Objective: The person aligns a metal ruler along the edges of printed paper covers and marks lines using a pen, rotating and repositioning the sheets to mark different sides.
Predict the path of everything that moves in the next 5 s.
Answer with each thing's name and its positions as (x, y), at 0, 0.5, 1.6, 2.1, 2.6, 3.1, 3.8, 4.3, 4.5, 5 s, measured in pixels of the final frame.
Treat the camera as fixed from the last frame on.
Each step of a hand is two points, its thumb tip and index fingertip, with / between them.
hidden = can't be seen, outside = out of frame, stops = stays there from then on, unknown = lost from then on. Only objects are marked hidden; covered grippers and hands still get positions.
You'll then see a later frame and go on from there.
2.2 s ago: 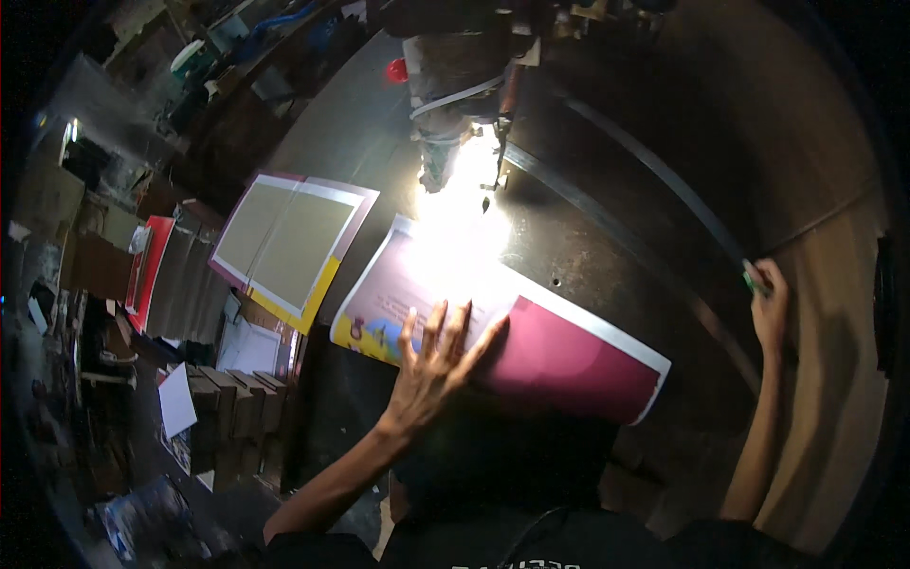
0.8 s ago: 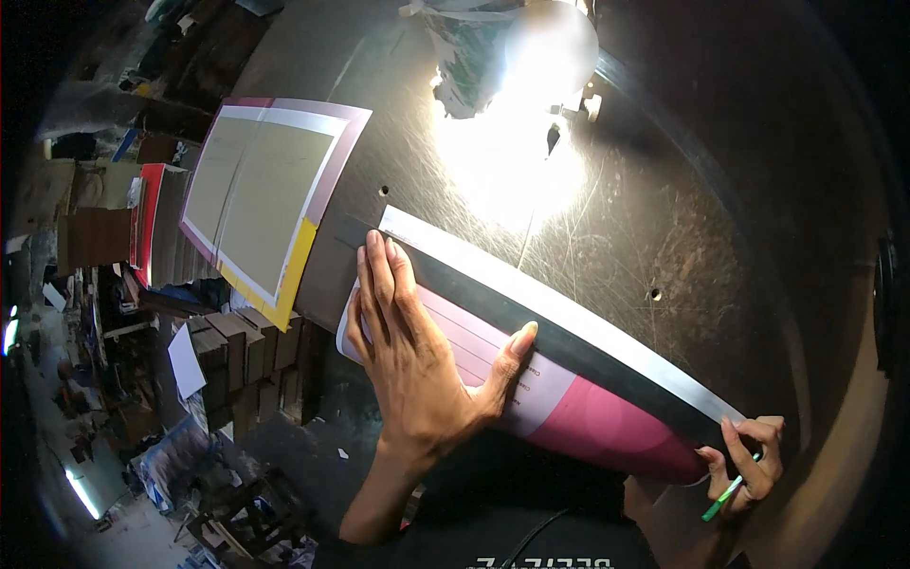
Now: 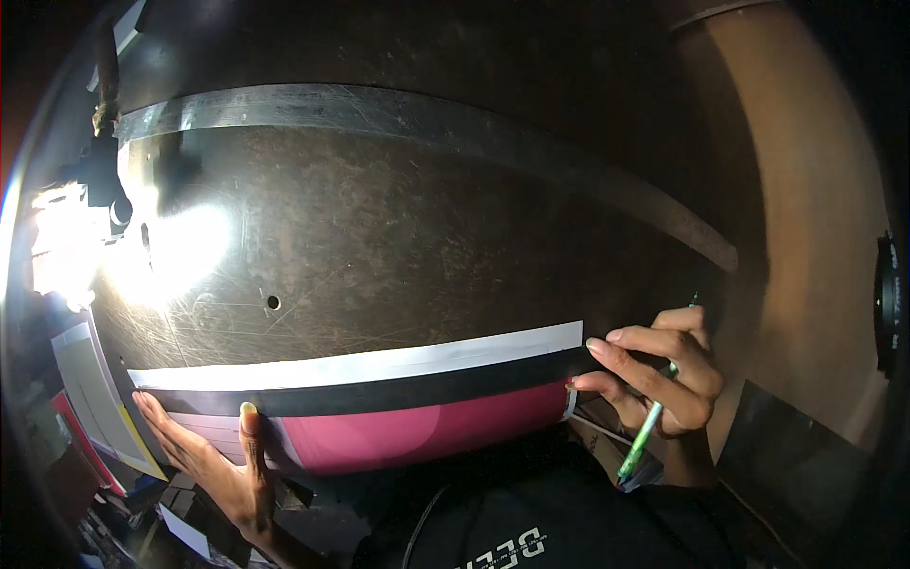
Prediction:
pink, maroon and yellow printed cover sheet: (334, 434) (330, 445) (334, 450) (338, 450) (341, 449) (359, 439) (287, 445) (273, 450) (282, 451) (358, 421)
dark metal ruler: (355, 398) (354, 404) (326, 399) (322, 395) (340, 412) (384, 404) (258, 413) (235, 411) (250, 411) (357, 375)
green and white pen: (654, 413) (648, 411) (693, 410) (684, 403) (678, 421) (685, 410) (183, 362) (122, 370) (130, 356) (655, 372)
left hand: (249, 403)/(141, 389) (241, 414)/(137, 399) (309, 407)/(154, 407) (308, 409)/(156, 409) (286, 421)/(154, 413) (275, 406)/(158, 402) (320, 402)/(161, 417) (324, 407)/(166, 407) (325, 399)/(160, 407) (299, 396)/(157, 403)
right hand: (577, 383)/(593, 342) (568, 383)/(585, 352) (642, 351)/(645, 335) (633, 351)/(637, 335) (621, 373)/(629, 358) (610, 380)/(628, 355) (175, 401)/(166, 390) (123, 405)/(126, 392) (142, 402)/(143, 387) (567, 408)/(581, 397)

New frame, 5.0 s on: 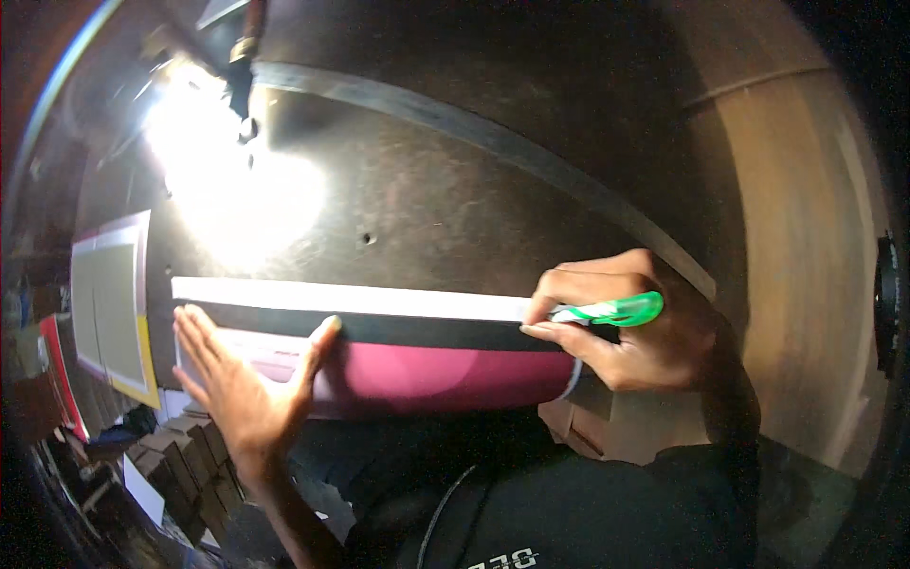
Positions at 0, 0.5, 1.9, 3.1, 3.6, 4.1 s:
pink, maroon and yellow printed cover sheet: (363, 370) (365, 374) (336, 335) (259, 339) (259, 337) (268, 333)
dark metal ruler: (373, 330) (373, 331) (494, 200) (477, 99) (458, 289) (424, 317)
green and white pen: (604, 312) (563, 337) (670, 329) (664, 206) (640, 220) (624, 284)
left hand: (319, 336)/(185, 309) (319, 335)/(187, 312) (382, 301)/(343, 231) (327, 346)/(261, 272) (321, 342)/(306, 303) (332, 365)/(329, 331)
right hand: (541, 335)/(551, 325) (559, 333)/(549, 334) (652, 318)/(665, 317) (640, 162)/(638, 174) (578, 228)/(613, 206) (547, 286)/(556, 239)

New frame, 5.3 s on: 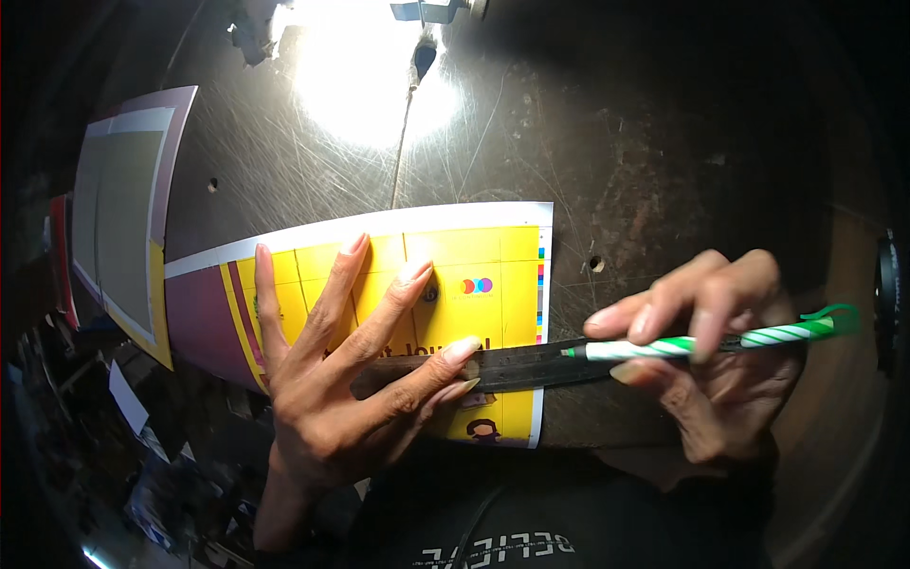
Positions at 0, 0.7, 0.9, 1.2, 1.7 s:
dark metal ruler: (547, 366) (521, 370) stops
green and white pen: (704, 341) (679, 295) (683, 303) (684, 306) (687, 318)
right hand: (639, 378)/(684, 325) (550, 349)/(594, 316) (544, 357)/(593, 326) (543, 356)/(589, 330) (537, 366)/(579, 337)

